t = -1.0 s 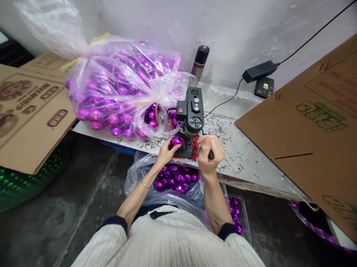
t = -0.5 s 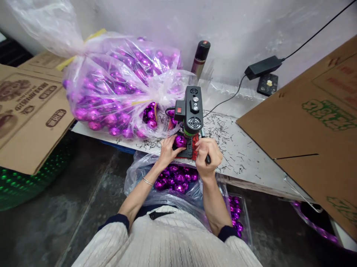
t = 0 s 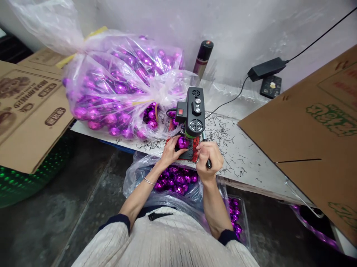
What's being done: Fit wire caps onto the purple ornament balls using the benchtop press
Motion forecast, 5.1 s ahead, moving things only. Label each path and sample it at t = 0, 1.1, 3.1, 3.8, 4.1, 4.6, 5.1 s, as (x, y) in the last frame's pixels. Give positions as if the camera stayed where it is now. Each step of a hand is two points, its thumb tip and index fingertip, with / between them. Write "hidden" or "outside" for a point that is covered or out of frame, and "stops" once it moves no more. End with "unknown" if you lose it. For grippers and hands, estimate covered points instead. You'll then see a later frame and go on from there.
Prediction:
black press lever handle: (209, 162) (201, 162) stops
purple ornament ball: hidden hidden hidden hidden (154, 130) (176, 143) (182, 142)
left hand: (187, 149)/(182, 135) (188, 151)/(183, 136) (175, 174)/(173, 170) (158, 128)/(153, 116) (153, 130)/(151, 118) (181, 147)/(175, 136) (186, 148)/(181, 136)
right hand: (203, 149)/(196, 155) (198, 157)/(192, 158) (201, 154)/(193, 158) stops

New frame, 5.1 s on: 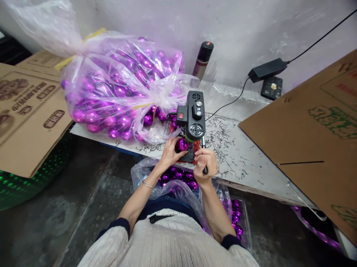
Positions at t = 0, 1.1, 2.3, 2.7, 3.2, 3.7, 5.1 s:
black press lever handle: (205, 165) (213, 165) (207, 166) (203, 166) (203, 165) (216, 163) (215, 163)
purple ornament ball: (183, 145) (179, 143) (186, 147) (186, 147) (186, 146) (187, 157) hidden
purple ornament ball: hidden hidden (170, 123) (170, 123) (170, 123) (170, 123) (184, 144)
left hand: (186, 151)/(182, 138) (182, 148)/(177, 136) (190, 151)/(185, 141) (190, 151)/(185, 141) (189, 151)/(185, 141) (189, 166)/(186, 153) (186, 151)/(181, 139)
right hand: (201, 157)/(194, 161) (207, 151)/(198, 158) (202, 157)/(195, 160) (200, 161)/(193, 162) (201, 161)/(194, 162) (208, 150)/(200, 158) (210, 148)/(200, 156)

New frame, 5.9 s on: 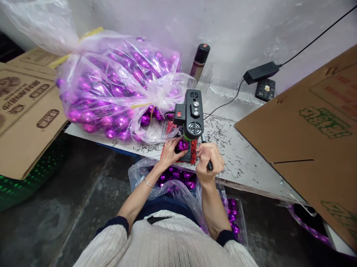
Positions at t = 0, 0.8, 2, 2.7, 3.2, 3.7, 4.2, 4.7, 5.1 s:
black press lever handle: (209, 163) (200, 164) (205, 165) (206, 164) (206, 165) (205, 165) (205, 166) (206, 165) (201, 165)
purple ornament ball: hidden hidden hidden (165, 143) (165, 144) (163, 147) (174, 142) (183, 144) (183, 145)
left hand: (186, 151)/(182, 138) (186, 151)/(181, 139) (165, 117)/(158, 109) (165, 143)/(164, 135) (168, 147)/(164, 137) (166, 148)/(162, 139) (177, 145)/(172, 136) (186, 150)/(180, 138) (185, 151)/(180, 138)
right hand: (204, 150)/(196, 158) (197, 160)/(191, 161) (201, 154)/(194, 162) (203, 152)/(195, 160) (201, 153)/(194, 160) (201, 153)/(194, 160) (201, 153)/(194, 161) (200, 153)/(193, 160) (198, 157)/(191, 160)

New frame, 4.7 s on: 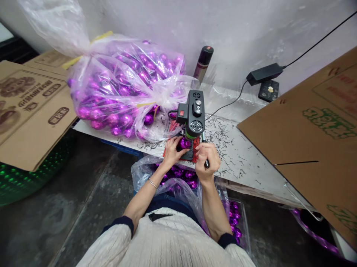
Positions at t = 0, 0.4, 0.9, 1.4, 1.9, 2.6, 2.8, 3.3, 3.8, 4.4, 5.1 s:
black press lever handle: (206, 162) (202, 162) (201, 161) (211, 158) (206, 160) (205, 161) (205, 161) (206, 163) (203, 162) (196, 161) (203, 161)
purple ornament ball: (185, 143) (184, 144) (186, 144) (184, 143) (169, 189) stops
purple ornament ball: hidden hidden hidden hidden hidden (160, 129) (169, 141) (182, 143) (184, 144) (184, 144) hidden
left hand: (188, 149)/(182, 137) (187, 150)/(182, 137) (188, 149)/(183, 138) (187, 151)/(181, 138) (155, 130)/(159, 124) (165, 135)/(160, 122) (173, 144)/(168, 133) (186, 148)/(180, 137) (188, 149)/(182, 137) (188, 149)/(183, 138) (177, 173)/(174, 157)
right hand: (201, 150)/(194, 156) (199, 154)/(193, 157) (198, 156)/(192, 159) (205, 147)/(198, 155) (203, 149)/(195, 157) (202, 150)/(194, 157) (202, 150)/(194, 157) (201, 151)/(194, 156) (200, 153)/(193, 157) (196, 157)/(190, 160) (201, 152)/(193, 158)

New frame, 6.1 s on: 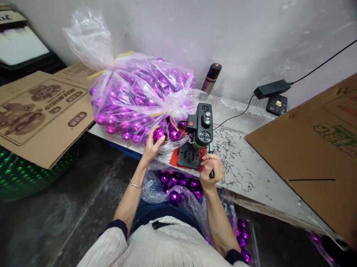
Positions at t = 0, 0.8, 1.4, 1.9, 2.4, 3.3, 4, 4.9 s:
black press lever handle: (211, 171) (215, 171) (214, 170) (209, 171) (217, 171) (213, 171) (220, 168) (214, 170)
purple ornament ball: (160, 136) (188, 152) (191, 153) (192, 153) (192, 152) hidden hidden hidden
purple ornament ball: (174, 135) (174, 135) (174, 135) (174, 135) (174, 135) (178, 135) (182, 154) (192, 152)
left hand: (165, 137)/(161, 127) (192, 158)/(189, 146) (195, 159)/(191, 145) (195, 160)/(192, 146) (195, 159)/(191, 145) (182, 138)/(178, 130) (186, 157)/(182, 147) (195, 159)/(190, 146)
right hand: (209, 161)/(201, 167) (210, 159)/(204, 165) (209, 161)/(203, 165) (207, 165)/(200, 167) (214, 158)/(205, 165) (209, 161)/(202, 166) (214, 155)/(207, 163) (209, 161)/(204, 166)

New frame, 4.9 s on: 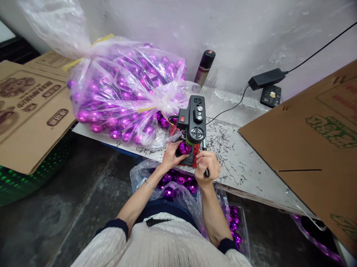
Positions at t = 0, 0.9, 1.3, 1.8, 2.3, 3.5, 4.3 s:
purple ornament ball: (185, 148) (184, 148) (176, 152) (171, 156) (174, 153) (185, 149) (185, 147)
left hand: (188, 155)/(183, 141) (188, 155)/(183, 142) (179, 157)/(174, 146) (173, 157)/(174, 151) (178, 157)/(172, 146) (188, 155)/(183, 142) (188, 154)/(183, 141)

